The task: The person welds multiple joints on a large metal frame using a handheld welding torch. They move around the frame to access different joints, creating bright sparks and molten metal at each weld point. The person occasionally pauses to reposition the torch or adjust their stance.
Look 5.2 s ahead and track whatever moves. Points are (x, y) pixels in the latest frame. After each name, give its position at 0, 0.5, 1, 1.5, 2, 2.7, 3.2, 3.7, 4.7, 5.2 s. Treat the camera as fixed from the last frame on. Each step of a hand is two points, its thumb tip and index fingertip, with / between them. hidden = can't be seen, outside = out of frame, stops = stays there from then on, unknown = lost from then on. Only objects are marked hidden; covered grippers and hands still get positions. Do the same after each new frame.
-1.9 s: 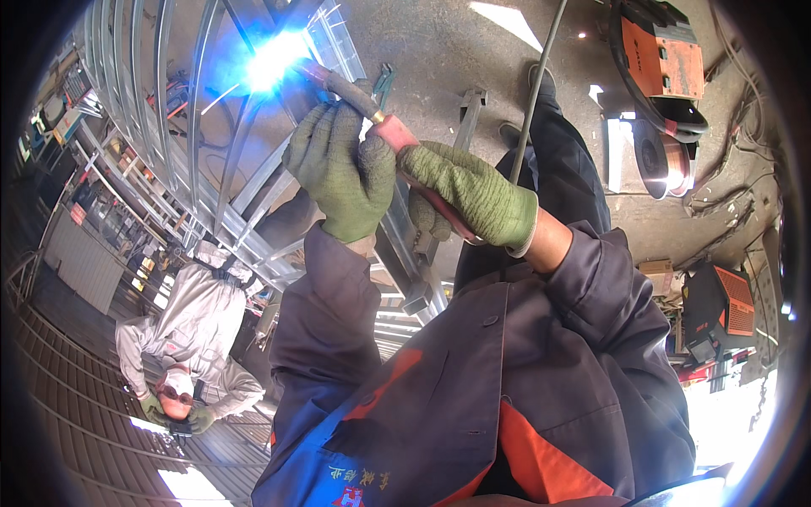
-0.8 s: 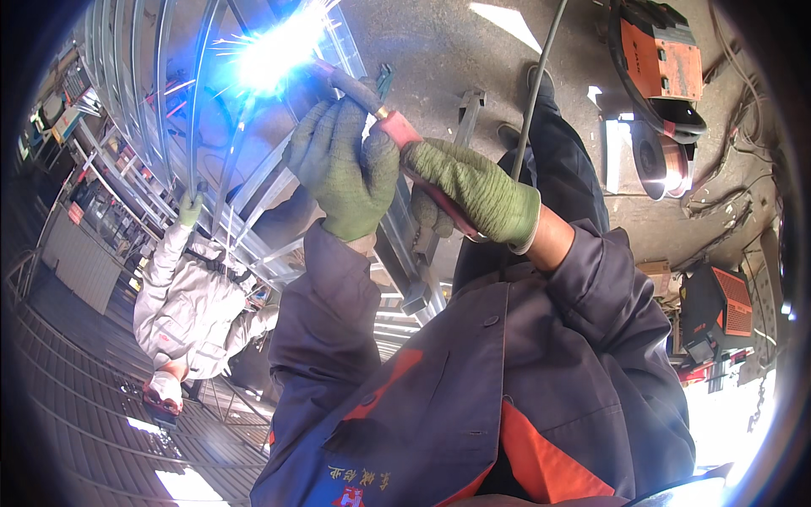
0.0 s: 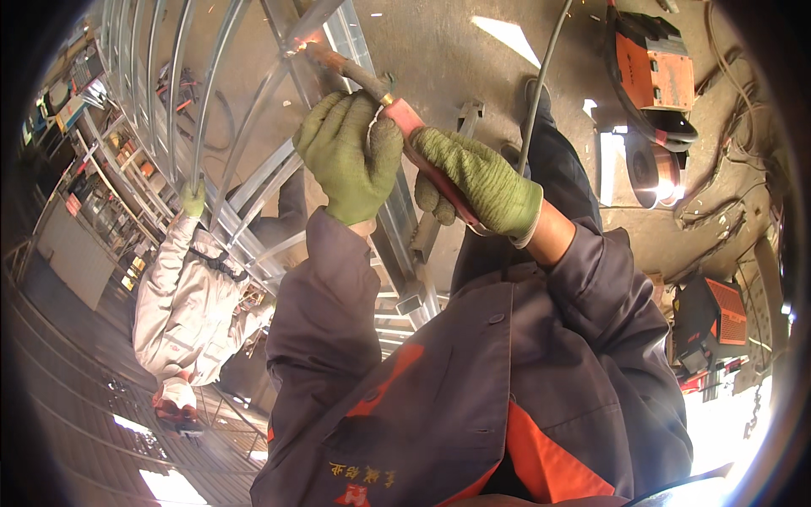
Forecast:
red-handled welding torch: (402, 117) (518, 220) (487, 377) (470, 462) (466, 428) (460, 358) stops
left hand: (397, 117)/(379, 94) (407, 128)/(396, 104) (468, 399)/(459, 362) (467, 472)/(456, 463) (450, 438)/(446, 423) (444, 362)/(449, 351) stops
right hand: (412, 152)/(401, 156) (509, 278)/(502, 209) (508, 378)/(479, 351) (482, 449)/(456, 454) (475, 435)/(467, 416) (457, 357)/(482, 357) (459, 357)/(475, 355) (448, 361)/(482, 342) (455, 354)/(473, 360) (455, 356)/(474, 360)

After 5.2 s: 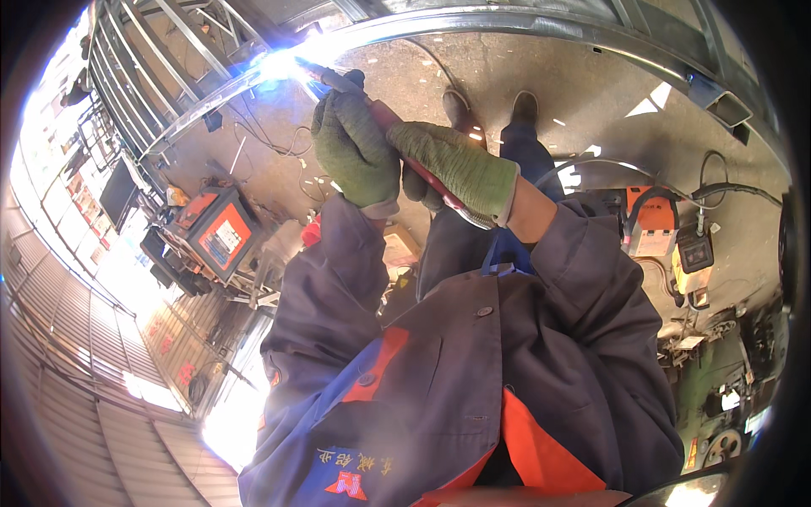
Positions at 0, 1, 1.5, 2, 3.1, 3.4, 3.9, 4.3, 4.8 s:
right hand: (402, 121)/(391, 166) (399, 121)/(392, 164) (437, 98)/(379, 152) (437, 100)/(380, 148) (396, 119)/(391, 162) (399, 115)/(391, 160) (401, 114)/(391, 159) (400, 115)/(391, 160) (401, 108)/(391, 160)

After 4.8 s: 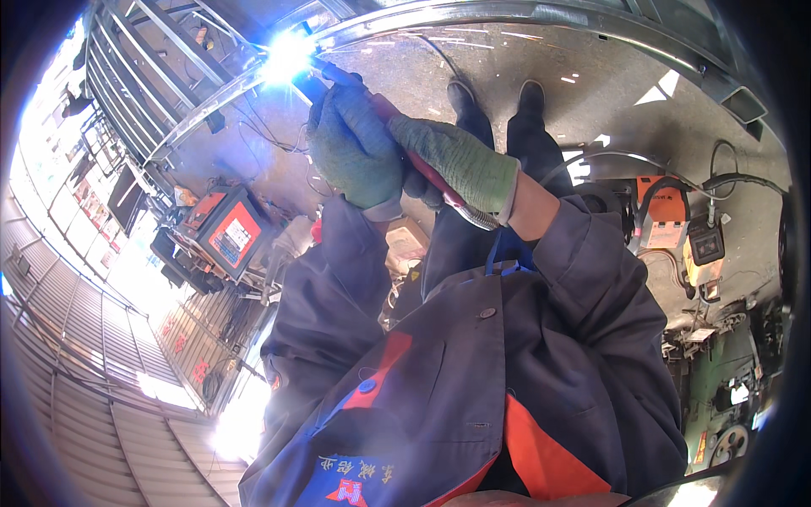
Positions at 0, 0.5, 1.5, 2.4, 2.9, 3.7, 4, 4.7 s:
red-handled welding torch: (383, 108) (383, 107) (495, 159) (166, 189) (139, 255) (241, 228) (245, 179) (262, 131)
left hand: (351, 93)/(358, 80) (357, 92)/(360, 81) (376, 102)/(386, 132) (248, 120)/(259, 111) (260, 111)/(265, 99) (258, 132)/(264, 116) (249, 141)/(264, 125) (260, 118)/(277, 102)
right hand: (397, 108)/(391, 161) (396, 108)/(386, 157) (495, 189)/(475, 155) (167, 212)/(179, 161) (139, 269)/(139, 235) (230, 237)/(242, 210) (233, 198)/(245, 163) (258, 149)/(244, 126)

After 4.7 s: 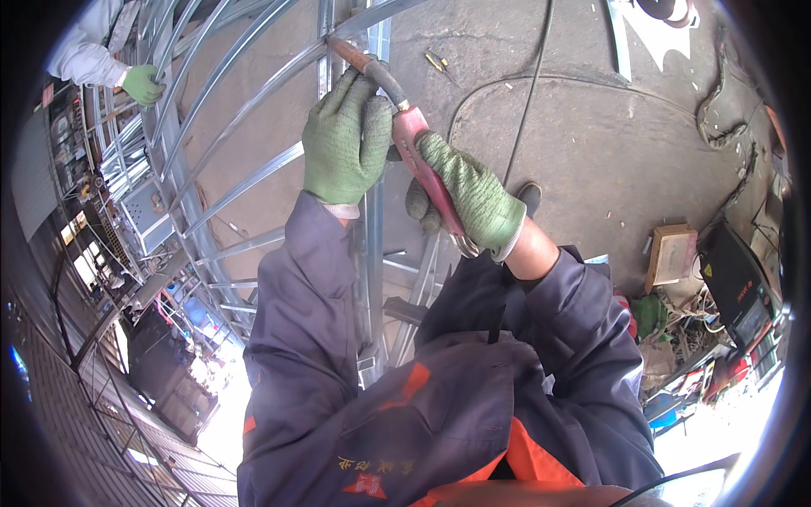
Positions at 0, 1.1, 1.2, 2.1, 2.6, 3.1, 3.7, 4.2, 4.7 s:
right hand: (419, 131)/(396, 165) (429, 141)/(398, 176) (430, 146)/(401, 177) (415, 185)/(399, 152) (417, 165)/(393, 158) (423, 137)/(393, 172) (417, 143)/(383, 163) (407, 154)/(390, 158) (414, 142)/(385, 167)

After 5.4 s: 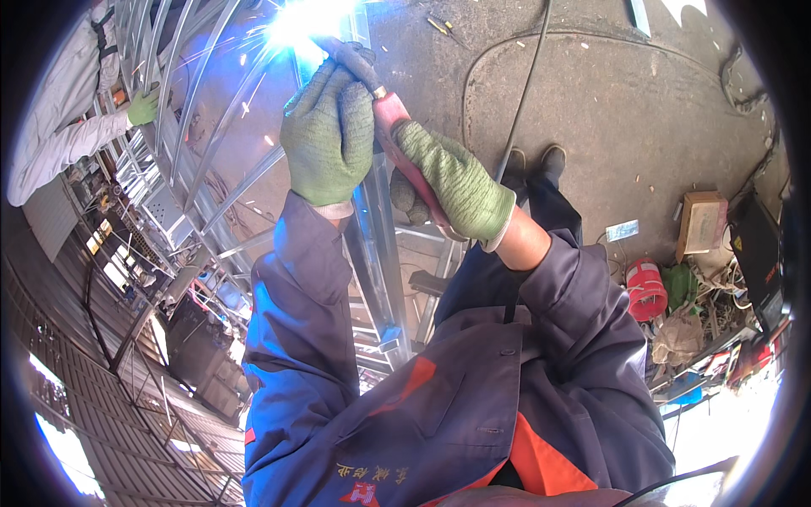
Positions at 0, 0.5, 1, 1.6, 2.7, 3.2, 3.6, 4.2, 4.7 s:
right hand: (404, 128)/(375, 152) (404, 116)/(383, 167) (410, 126)/(376, 137) (407, 124)/(378, 154) (403, 166)/(386, 124) (407, 123)/(372, 155) (390, 134)/(370, 161) (403, 119)/(378, 168) (404, 112)/(375, 167)

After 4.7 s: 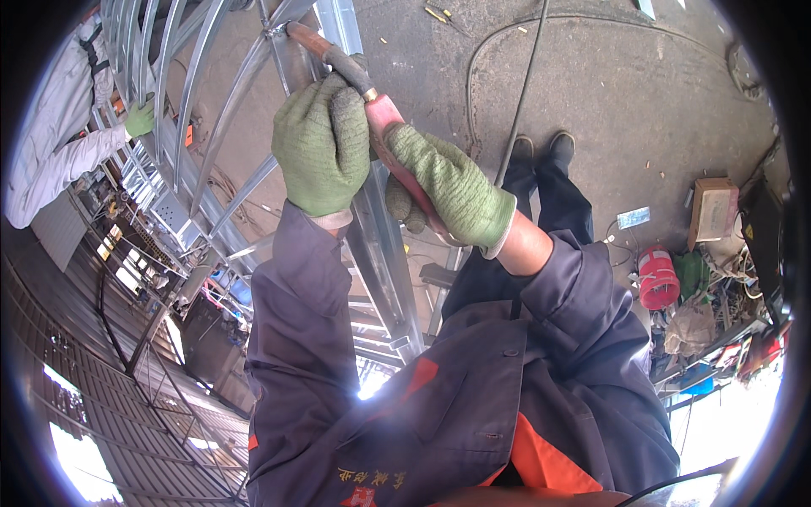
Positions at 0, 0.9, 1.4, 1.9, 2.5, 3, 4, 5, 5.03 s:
red-handled welding torch: (381, 112) (383, 114) (382, 111) (383, 112) (382, 111) (387, 114) (384, 110) (409, 129) (413, 132)
left hand: (354, 97)/(349, 82) (359, 100)/(353, 85) (356, 95)/(359, 82) (356, 94)/(355, 80) (356, 95)/(352, 80) (362, 98)/(355, 84) (358, 96)/(355, 80) (381, 107)/(372, 91) (384, 109)/(374, 90)
right hand: (395, 116)/(371, 172) (396, 128)/(369, 169) (403, 115)/(374, 172) (401, 113)/(373, 169) (398, 113)/(369, 164) (404, 119)/(372, 163) (392, 125)/(370, 165) (408, 152)/(396, 157) (414, 155)/(403, 150)

